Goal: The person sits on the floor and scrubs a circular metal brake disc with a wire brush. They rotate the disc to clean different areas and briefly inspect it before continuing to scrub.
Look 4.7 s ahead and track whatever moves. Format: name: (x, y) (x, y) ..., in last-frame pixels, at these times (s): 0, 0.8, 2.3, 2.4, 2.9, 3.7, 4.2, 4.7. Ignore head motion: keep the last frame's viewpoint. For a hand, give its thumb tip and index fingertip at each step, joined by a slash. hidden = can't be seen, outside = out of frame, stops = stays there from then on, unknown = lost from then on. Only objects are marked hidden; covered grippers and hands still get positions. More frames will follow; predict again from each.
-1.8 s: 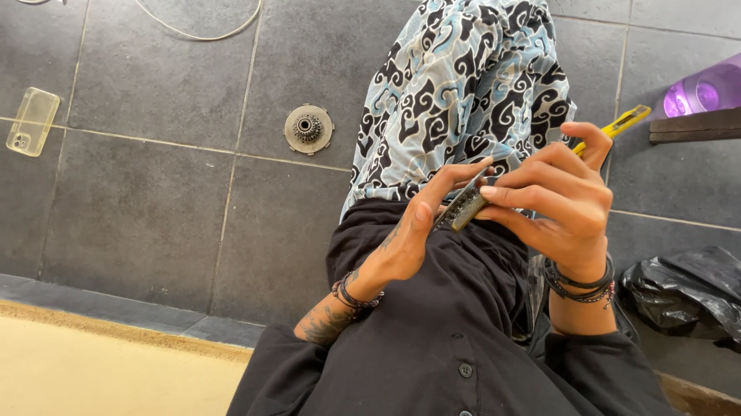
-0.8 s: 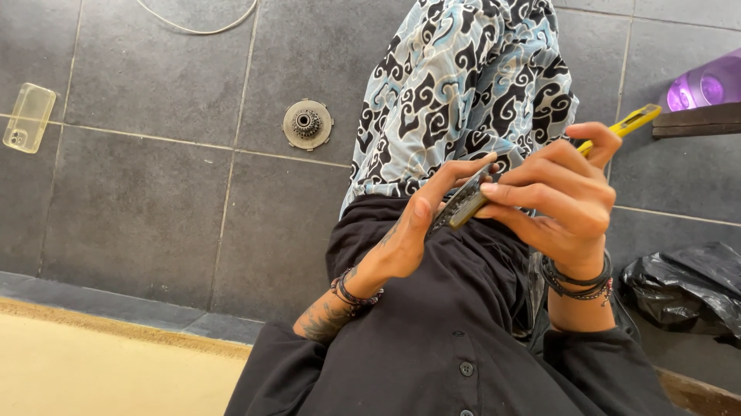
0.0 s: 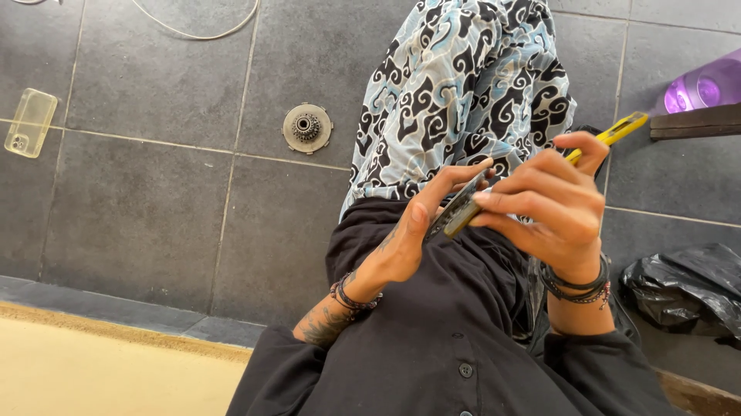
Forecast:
yellow-handled wire brush: (546, 172) (549, 176) (539, 180) (525, 192) (540, 179) (544, 166) (529, 185) (506, 198)
left hand: (419, 207)/(489, 168) (407, 204)/(493, 167) (407, 195)/(490, 166) (409, 194)/(494, 168) (406, 197)/(485, 161) (415, 201)/(485, 170) (417, 214)/(486, 163) (414, 209)/(483, 163)
right hand: (472, 210)/(482, 202) (477, 210)/(488, 198) (460, 214)/(475, 199) (451, 228)/(459, 214) (460, 214)/(475, 197) (485, 186)/(498, 179) (473, 207)/(492, 194) (483, 196)/(497, 189)

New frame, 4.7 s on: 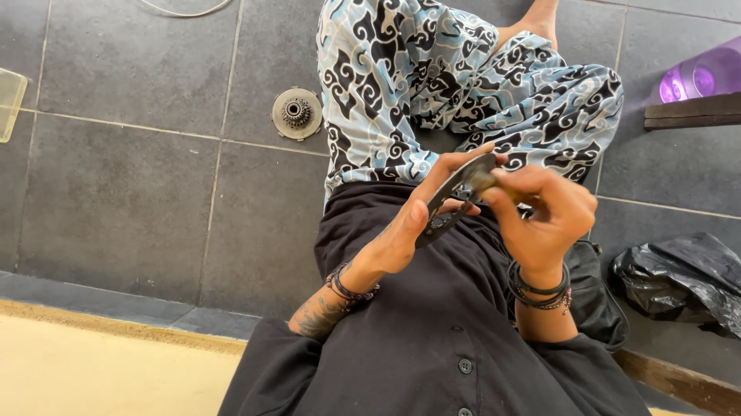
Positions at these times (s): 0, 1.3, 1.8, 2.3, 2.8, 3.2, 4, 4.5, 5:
circular metal brake disc: (456, 199) (429, 184) (422, 177) (414, 177) (408, 175) (409, 171) (433, 176) (434, 194) (433, 192)
yellow-handled wire brush: (509, 191) (490, 189) (492, 178) (470, 177) (464, 181) (458, 196) (452, 228) (466, 223) (467, 201)
left hand: (418, 204)/(488, 154) (408, 203)/(442, 132) (395, 204)/(426, 128) (389, 205)/(415, 116) (391, 203)/(408, 117) (396, 200)/(412, 118) (414, 181)/(438, 111) (421, 196)/(463, 130) (410, 189)/(467, 131)
right hand: (486, 189)/(500, 181) (475, 178)/(483, 183) (476, 168)/(488, 173) (460, 170)/(472, 181) (451, 177)/(464, 187) (446, 189)/(458, 200) (436, 235)/(446, 223) (443, 222)/(454, 226) (448, 201)/(463, 199)

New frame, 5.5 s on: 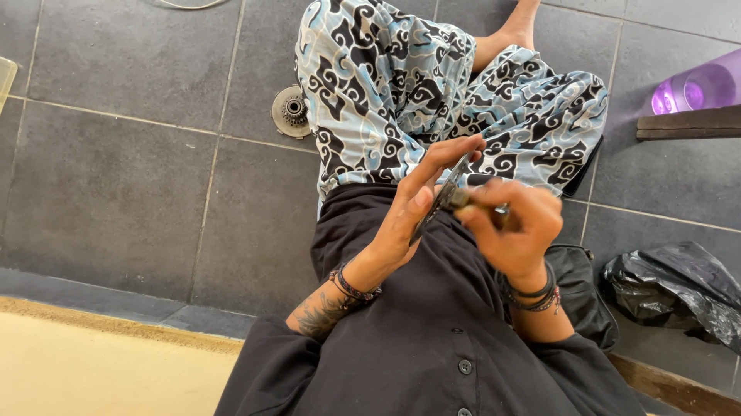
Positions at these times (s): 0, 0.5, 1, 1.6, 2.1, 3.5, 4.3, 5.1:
circular metal brake disc: (441, 196) (450, 207) (446, 203) (443, 209) (440, 212) (457, 206) (464, 207) (457, 199)
yellow-handled wire brush: (483, 208) (533, 168) (541, 168) (548, 167) (520, 190) (556, 176) (537, 186) (530, 177)
left hand: (426, 192)/(481, 138) (436, 185)/(497, 151) (445, 188)/(489, 153) (451, 189)/(489, 157) (451, 193)/(490, 160) (460, 203)/(493, 162) (459, 204)/(499, 156) (452, 208)/(491, 159)
right hand: (458, 207)/(473, 197) (483, 229)/(491, 174) (462, 218)/(493, 187) (468, 214)/(509, 188) (443, 249)/(474, 212) (474, 222)/(509, 190) (471, 228)/(496, 192) (471, 217)/(497, 179)

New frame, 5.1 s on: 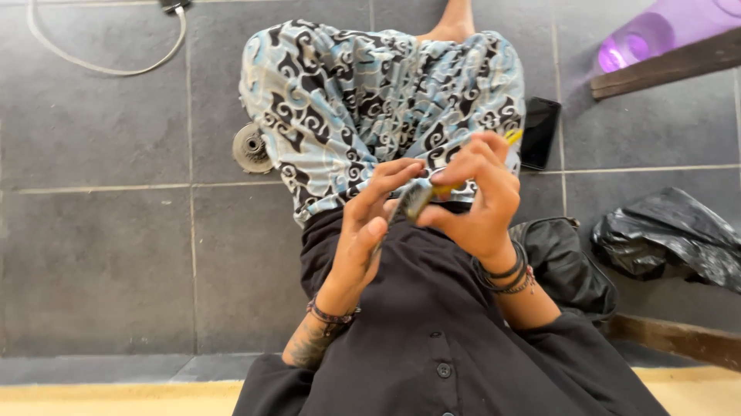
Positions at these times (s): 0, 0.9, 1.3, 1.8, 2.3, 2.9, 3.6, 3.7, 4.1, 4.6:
circular metal brake disc: (395, 213) (374, 198) (386, 197) (415, 166) (425, 158) (426, 159) (414, 159) (417, 166) (418, 163) (413, 156)
yellow-handled wire brush: (461, 177) (423, 186) (430, 197) (437, 200) (441, 196) (441, 197) (450, 176) (456, 179) (479, 184) (475, 187)
metal gear hub with round plate: (255, 148) (255, 148) (252, 145) (263, 141) (258, 144) (246, 151) (231, 155) stops
left hand: (387, 224)/(422, 167) (333, 179)/(365, 139) (257, 130)/(256, 124) (273, 147)/(266, 131) (269, 147)/(261, 133) (254, 154)/(247, 141) (380, 158)/(399, 141) (396, 176)/(407, 158) (397, 186)/(403, 146) (401, 180)/(411, 150)
right hand: (412, 227)/(435, 183) (401, 197)/(405, 179) (401, 189)/(405, 188) (436, 153)/(426, 163) (447, 145)/(434, 154) (448, 146)/(436, 156) (458, 164)/(429, 159) (465, 166)/(434, 163) (465, 171)/(456, 160) (455, 176)/(450, 174)

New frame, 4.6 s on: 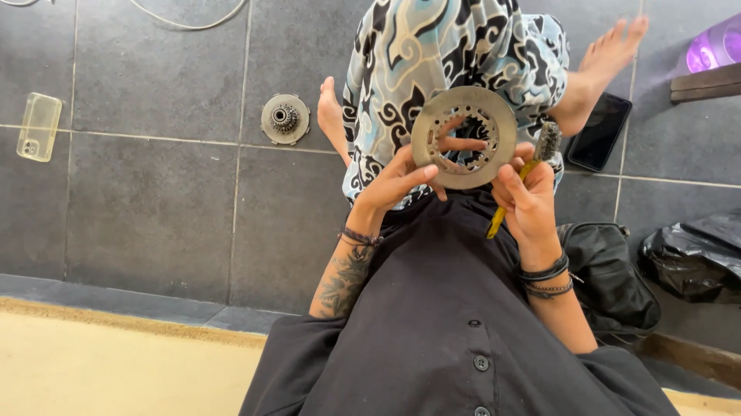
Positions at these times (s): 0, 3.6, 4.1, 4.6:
circular metal brake disc: (463, 138) (449, 174) (432, 179) (433, 170)
yellow-handled wire brush: (523, 178) (504, 195) (486, 194) (491, 196)
right hand: (503, 164)/(499, 161) (474, 189)/(487, 188) (458, 194)/(467, 184) (470, 189)/(480, 177)

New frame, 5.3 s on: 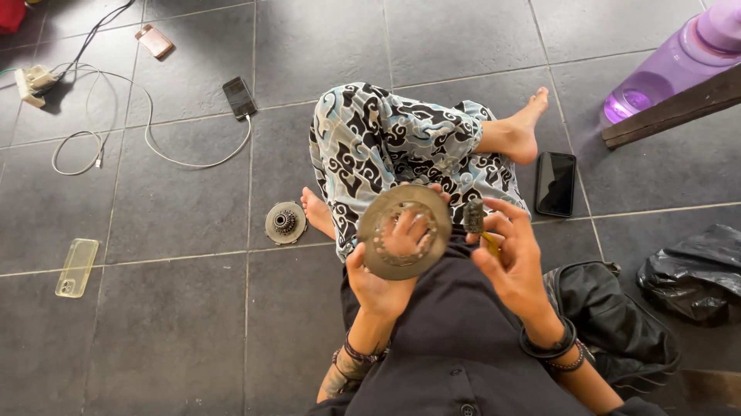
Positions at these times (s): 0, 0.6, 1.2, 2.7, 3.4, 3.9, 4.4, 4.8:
circular metal brake disc: (404, 232) (401, 238) (373, 238) (381, 239) (395, 245) (388, 241) (389, 241) (382, 234)
yellow-handled wire brush: (487, 240) (462, 238) (439, 260) (443, 265) (460, 243) (450, 256) (441, 270) (432, 273)
left hand: (358, 248)/(392, 203) (358, 275)/(404, 186) (348, 283)/(358, 187) (355, 285)/(371, 190) (368, 292)/(392, 194) (362, 295)/(385, 193) (357, 293)/(385, 192) (343, 285)/(378, 183)
right hand: (474, 246)/(487, 198) (458, 237)/(449, 212) (430, 259)/(418, 244) (439, 265)/(426, 249) (455, 240)/(440, 225) (444, 251)/(427, 243) (435, 265)/(420, 258) (429, 269)/(412, 259)

